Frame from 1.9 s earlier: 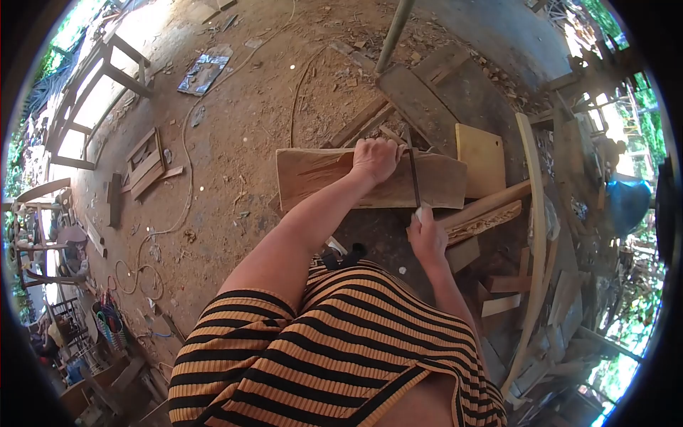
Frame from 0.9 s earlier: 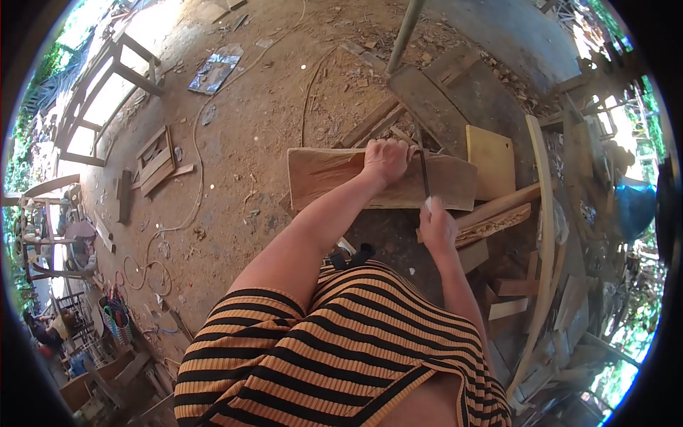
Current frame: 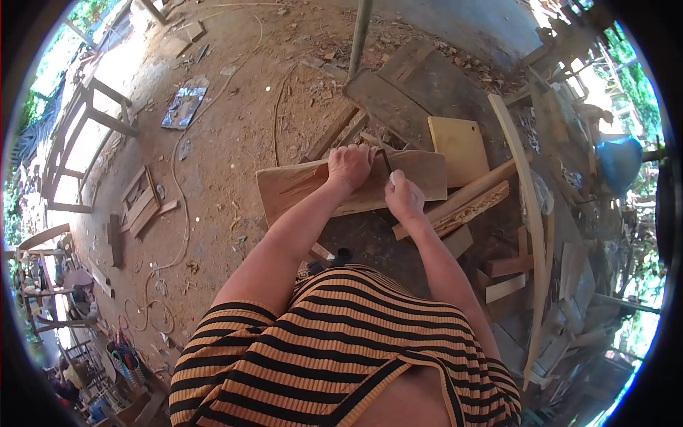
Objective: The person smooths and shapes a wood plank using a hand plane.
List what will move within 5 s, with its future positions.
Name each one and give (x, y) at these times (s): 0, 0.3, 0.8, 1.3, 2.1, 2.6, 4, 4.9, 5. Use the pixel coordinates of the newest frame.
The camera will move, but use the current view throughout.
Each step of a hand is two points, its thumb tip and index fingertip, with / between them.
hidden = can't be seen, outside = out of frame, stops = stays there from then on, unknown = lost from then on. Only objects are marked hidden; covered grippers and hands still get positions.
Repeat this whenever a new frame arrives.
metal file with white handle: (388, 167) (391, 132) (430, 174) (431, 177) (402, 175) (395, 177) (394, 177) (397, 183) (392, 168)
thin gray metal hand tool: hidden hidden (351, 152) (347, 161) (354, 160) (350, 160) (341, 163) stops
left hand: (373, 151)/(363, 158) (376, 150)/(364, 157) (375, 156)/(361, 155) (363, 169)/(366, 158) (372, 153)/(360, 157) stops
right hand: (388, 181)/(395, 180) (396, 161)/(404, 162) (424, 205)/(429, 211) (424, 213)/(429, 219) (402, 200)/(410, 201) (398, 197)/(403, 195) (398, 197)/(400, 197) (401, 204)/(405, 205) (397, 187)/(400, 187)

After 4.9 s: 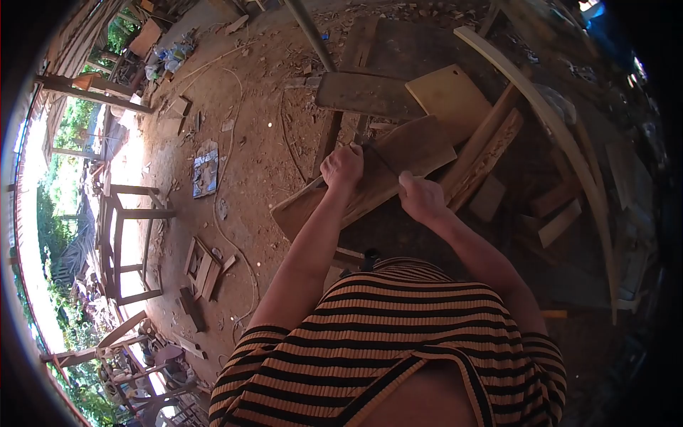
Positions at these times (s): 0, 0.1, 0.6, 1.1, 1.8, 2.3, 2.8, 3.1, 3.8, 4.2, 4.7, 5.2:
metal file with white handle: (390, 168) (379, 155) (376, 153) (373, 149) (383, 159) stops
right hand: (402, 185)/(406, 185) (392, 170)/(395, 170) (391, 170)/(394, 170) (387, 164)/(390, 164) (395, 177)/(400, 177) (397, 180)/(401, 179) (391, 171)/(395, 170) (395, 177)/(400, 175) (386, 167)/(392, 165) (387, 167)/(392, 165) (392, 174)/(397, 173) (390, 170)/(396, 170)

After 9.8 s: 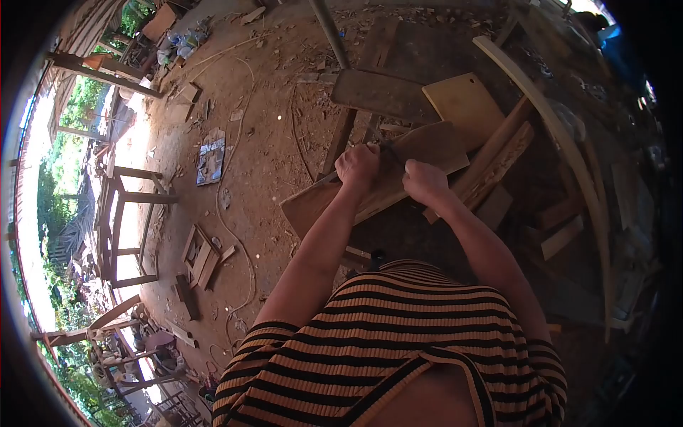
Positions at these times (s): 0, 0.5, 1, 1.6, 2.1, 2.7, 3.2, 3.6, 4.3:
metal file with white handle: (397, 158) (395, 155) (398, 157) (399, 157) (447, 173) (466, 198) (470, 204) (474, 205) (476, 197)
left hand: (370, 144)/(365, 156) (370, 145)/(365, 157) (371, 143)/(366, 156) (372, 145)/(363, 155) (376, 144)/(363, 156) (385, 145)/(373, 151) (387, 145)/(373, 151) (380, 145)/(367, 150) (376, 143)/(362, 150)
right hand: (408, 174)/(412, 174) (406, 171)/(410, 171) (409, 174)/(413, 174) (413, 177)/(412, 174) (454, 222)/(457, 221) (461, 239)/(459, 244) (461, 245)/(463, 247) (467, 246)/(468, 243) (477, 241)/(477, 237)

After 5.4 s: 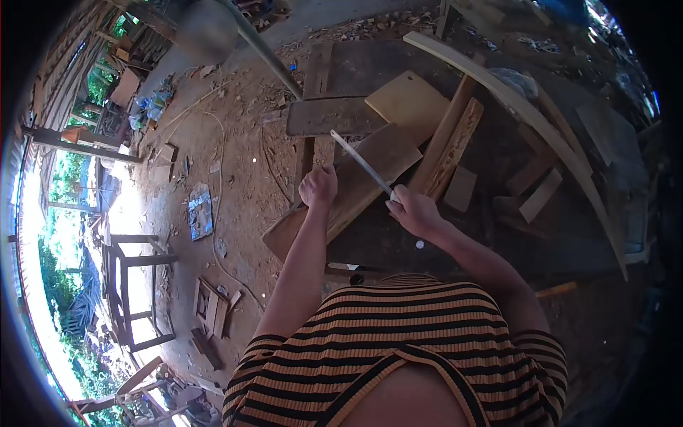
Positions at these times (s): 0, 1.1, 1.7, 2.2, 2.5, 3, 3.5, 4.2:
metal file with white handle: (366, 168) (347, 169) (339, 163) (338, 162) (362, 177) (362, 179) (363, 179) (346, 166)
right hand: (389, 204)/(400, 199) (359, 186)/(368, 183) (351, 174)/(354, 173) (348, 171)/(354, 169) (382, 200)/(385, 198) (384, 200)/(385, 198) (385, 201)/(387, 200) (362, 181)/(363, 178)

